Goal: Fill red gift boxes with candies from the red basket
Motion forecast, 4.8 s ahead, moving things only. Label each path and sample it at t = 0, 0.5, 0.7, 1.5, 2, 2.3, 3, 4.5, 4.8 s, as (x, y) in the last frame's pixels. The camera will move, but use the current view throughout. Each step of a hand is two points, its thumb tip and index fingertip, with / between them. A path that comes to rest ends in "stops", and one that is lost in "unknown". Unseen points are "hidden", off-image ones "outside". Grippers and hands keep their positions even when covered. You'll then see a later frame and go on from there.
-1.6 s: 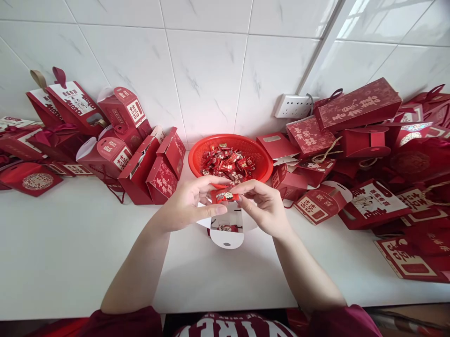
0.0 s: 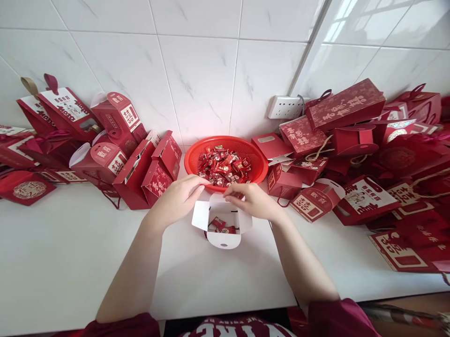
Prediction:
red gift box with round gold emblem: (223, 223) (223, 223) (223, 223) (223, 223) (223, 223) (223, 223) (223, 223) (226, 235) (226, 229)
red and gold candy packet: hidden hidden (215, 167) (228, 185) (225, 186) (225, 187) (223, 189) (229, 234) (229, 234)
left hand: (205, 186)/(211, 185) (205, 191)/(209, 184) (208, 193)/(209, 184) (226, 193)/(226, 196) (218, 190)/(220, 201) (215, 191)/(217, 203) (213, 190)/(221, 199) (218, 213)/(218, 213) (218, 206)/(212, 214)
right hand: (229, 199)/(227, 202) (214, 164)/(216, 163) (213, 169)/(214, 165) (230, 201)/(223, 172) (235, 182)/(235, 188) (236, 184)/(237, 194) (236, 187)/(234, 196) (243, 210)/(237, 196) (245, 203)/(235, 197)

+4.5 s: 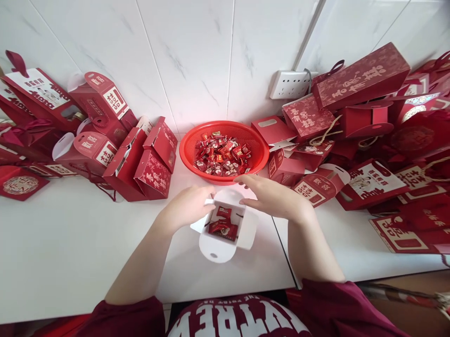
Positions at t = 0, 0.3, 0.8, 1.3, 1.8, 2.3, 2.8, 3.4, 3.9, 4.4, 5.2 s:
left hand: (215, 204)/(215, 204) (214, 197)/(209, 205) (212, 205)/(200, 211) (196, 203)/(199, 207) (215, 215)/(221, 212) (210, 213)/(206, 192) (230, 241)/(226, 208) stops
right hand: (242, 199)/(235, 185) (243, 193)/(232, 187) (242, 190)/(230, 186) (248, 187)/(244, 190) (245, 247)/(229, 215) (231, 215)/(232, 193) (232, 216)/(228, 197) (236, 207)/(228, 197) stops

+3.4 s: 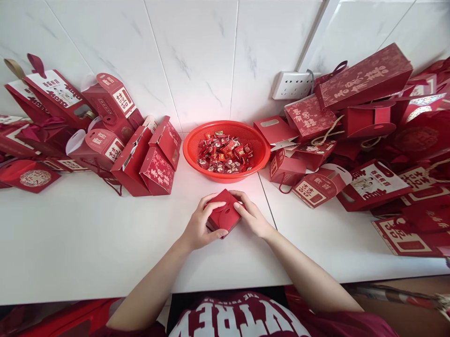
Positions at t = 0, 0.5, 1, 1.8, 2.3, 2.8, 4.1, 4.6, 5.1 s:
red gift box with round gold emblem: (224, 213) (225, 212) (225, 212) (225, 213) (225, 213) (225, 213) (224, 216) (185, 222) (16, 202)
left hand: (228, 232)/(225, 204) (228, 232)/(225, 205) (230, 236)/(226, 204) (229, 234)/(226, 205) (229, 234)/(226, 204) (224, 228)/(225, 205) (227, 223)/(226, 200) (191, 230)/(187, 208) (7, 210)/outside

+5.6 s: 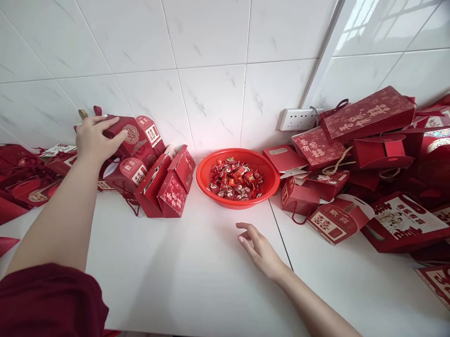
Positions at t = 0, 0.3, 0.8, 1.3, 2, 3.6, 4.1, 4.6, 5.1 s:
red gift box with round gold emblem: (122, 136) (134, 142) (118, 140) (130, 142) hidden (137, 142) stops
red gift box with rounded handle flaps: (340, 220) (340, 220) (340, 220) (340, 220) (340, 220) (250, 238) (249, 237) (248, 234) (243, 231)
left hand: (130, 132)/(110, 121) (142, 138)/(125, 135) (133, 139)/(112, 128) (137, 140)/(124, 132) unknown
right hand: (241, 237)/(237, 228) (240, 239)/(236, 228) (238, 244)/(233, 233) (237, 244)/(232, 233) (236, 247)/(230, 235) (259, 257)/(253, 245) (257, 263)/(255, 247) (252, 260)/(256, 247) (251, 255)/(247, 248)

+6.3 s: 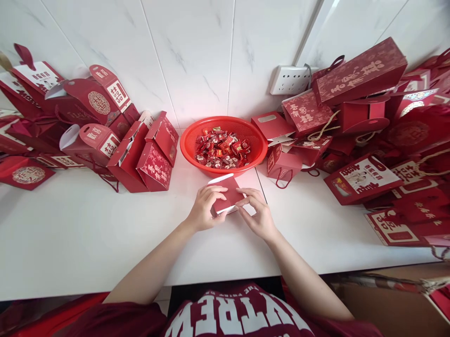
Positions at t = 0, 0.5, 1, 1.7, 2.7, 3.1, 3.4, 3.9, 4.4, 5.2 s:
red gift box with rounded handle flaps: (227, 196) (234, 216) (232, 209) (230, 205) (228, 206) (229, 212) (230, 211) (225, 207) (226, 208) (219, 202)
left hand: (225, 211)/(225, 202) (228, 236)/(239, 215) (225, 227)/(228, 189) (220, 223)/(218, 180) (218, 220)/(207, 191) (200, 203)/(209, 200) (206, 210)/(220, 207) (207, 204)/(210, 207) (225, 243)/(228, 196) (220, 221)/(216, 183)
right hand: (239, 207)/(237, 207) (237, 195)/(228, 191) (238, 192)/(234, 188) (246, 195)/(257, 204) (240, 198)/(252, 207) (241, 198)/(250, 207) (240, 197)/(251, 206) (236, 200)/(248, 209) (240, 196)/(248, 207) (232, 173)/(242, 187)

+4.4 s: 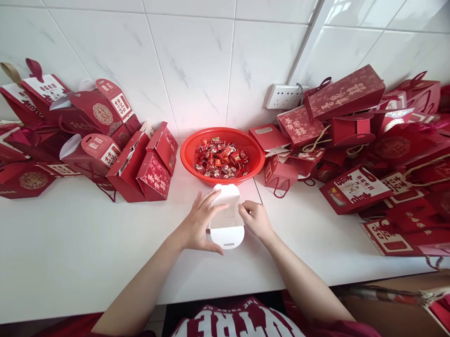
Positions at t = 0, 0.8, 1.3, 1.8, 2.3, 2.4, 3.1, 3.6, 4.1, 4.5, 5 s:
red gift box with rounded handle flaps: (226, 217) (221, 211) (217, 215) (220, 211) stops
red and white candy packet: hidden hidden hidden hidden hidden hidden hidden (232, 153) (237, 157) (208, 153) hidden
left hand: (226, 254)/(229, 205) (220, 231)/(217, 192) (221, 232)/(220, 196) (222, 231)/(220, 195) (220, 231)/(218, 194) (220, 233)/(220, 196) stops
right hand: (240, 205)/(248, 216) (234, 183)/(243, 197) (213, 201)/(224, 212) (216, 170)/(203, 169) (211, 172)/(205, 168) (215, 166)/(213, 162) (232, 150)/(230, 146) (232, 153)/(233, 148) (249, 150)/(248, 149) (213, 157)/(207, 149) (221, 147)/(215, 148)

